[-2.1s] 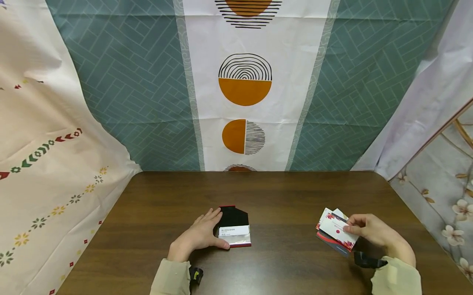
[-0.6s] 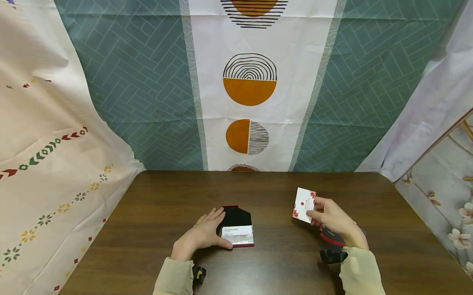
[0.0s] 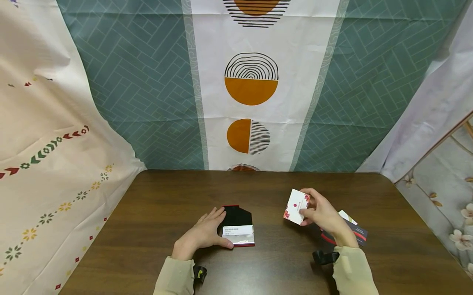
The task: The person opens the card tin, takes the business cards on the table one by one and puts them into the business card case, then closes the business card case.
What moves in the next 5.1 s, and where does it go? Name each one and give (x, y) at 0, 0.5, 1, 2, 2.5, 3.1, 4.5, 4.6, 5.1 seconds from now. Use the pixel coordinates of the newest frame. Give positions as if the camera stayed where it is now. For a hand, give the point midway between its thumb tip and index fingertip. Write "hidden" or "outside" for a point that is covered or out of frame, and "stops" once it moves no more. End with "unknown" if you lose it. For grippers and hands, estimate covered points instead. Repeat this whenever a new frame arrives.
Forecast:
white business card with red flowers: (296, 206) (290, 213) (273, 202) (238, 215) (238, 222) (238, 227) (238, 233) stops
right hand: (297, 202) (290, 200) (280, 197) (246, 213) (246, 216) (246, 224) (245, 227) (246, 225) (270, 216)

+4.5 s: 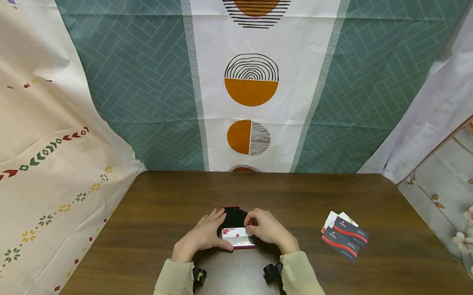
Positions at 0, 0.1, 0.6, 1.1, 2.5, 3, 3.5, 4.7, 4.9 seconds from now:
dark business card with red stripe: (351, 230) (351, 230) (351, 230) (351, 230) (351, 230) (352, 230) (353, 230) (310, 203) (301, 203)
right hand: (245, 229) (246, 227) (271, 218) (298, 215) (355, 227) unknown

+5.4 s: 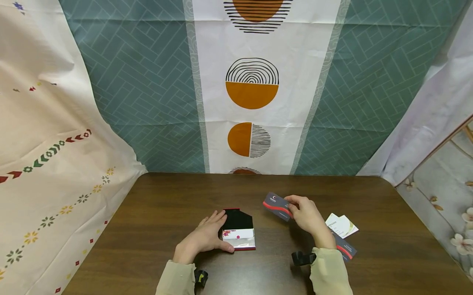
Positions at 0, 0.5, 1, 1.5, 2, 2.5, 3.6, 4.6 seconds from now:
dark business card with red stripe: (279, 206) (256, 212) (241, 219) (239, 225) (238, 228) (238, 230) (237, 238) (239, 237)
right hand: (284, 203) (261, 208) (246, 215) (243, 220) (242, 223) (242, 224) (240, 232) (270, 220)

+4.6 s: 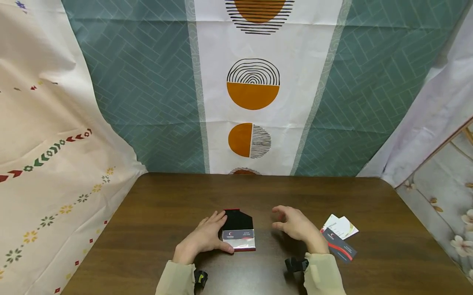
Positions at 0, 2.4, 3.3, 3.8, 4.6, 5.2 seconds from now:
dark business card with red stripe: (339, 245) hidden (328, 238) (305, 231) (270, 220) (239, 219)

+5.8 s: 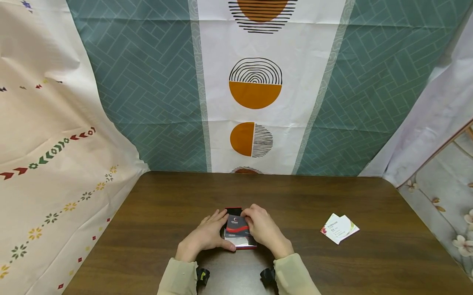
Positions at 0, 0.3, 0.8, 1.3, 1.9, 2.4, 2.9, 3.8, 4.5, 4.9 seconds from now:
dark business card with red stripe: (239, 225) (238, 230) (238, 236) stops
right hand: (241, 220) (239, 224) (240, 229) (240, 232) (240, 229) (262, 214) (299, 206) unknown

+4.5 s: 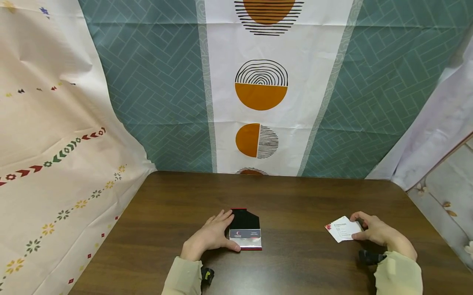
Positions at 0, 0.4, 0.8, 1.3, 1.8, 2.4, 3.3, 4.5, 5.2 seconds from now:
white business card with green curve: (349, 232) (353, 234) (349, 226) (331, 216) (314, 209) (294, 208) (262, 209) (246, 224) (246, 227)
right hand: (351, 230) (357, 232) (354, 227) (335, 218) (318, 211) (299, 209) (267, 208) (250, 218) (249, 222)

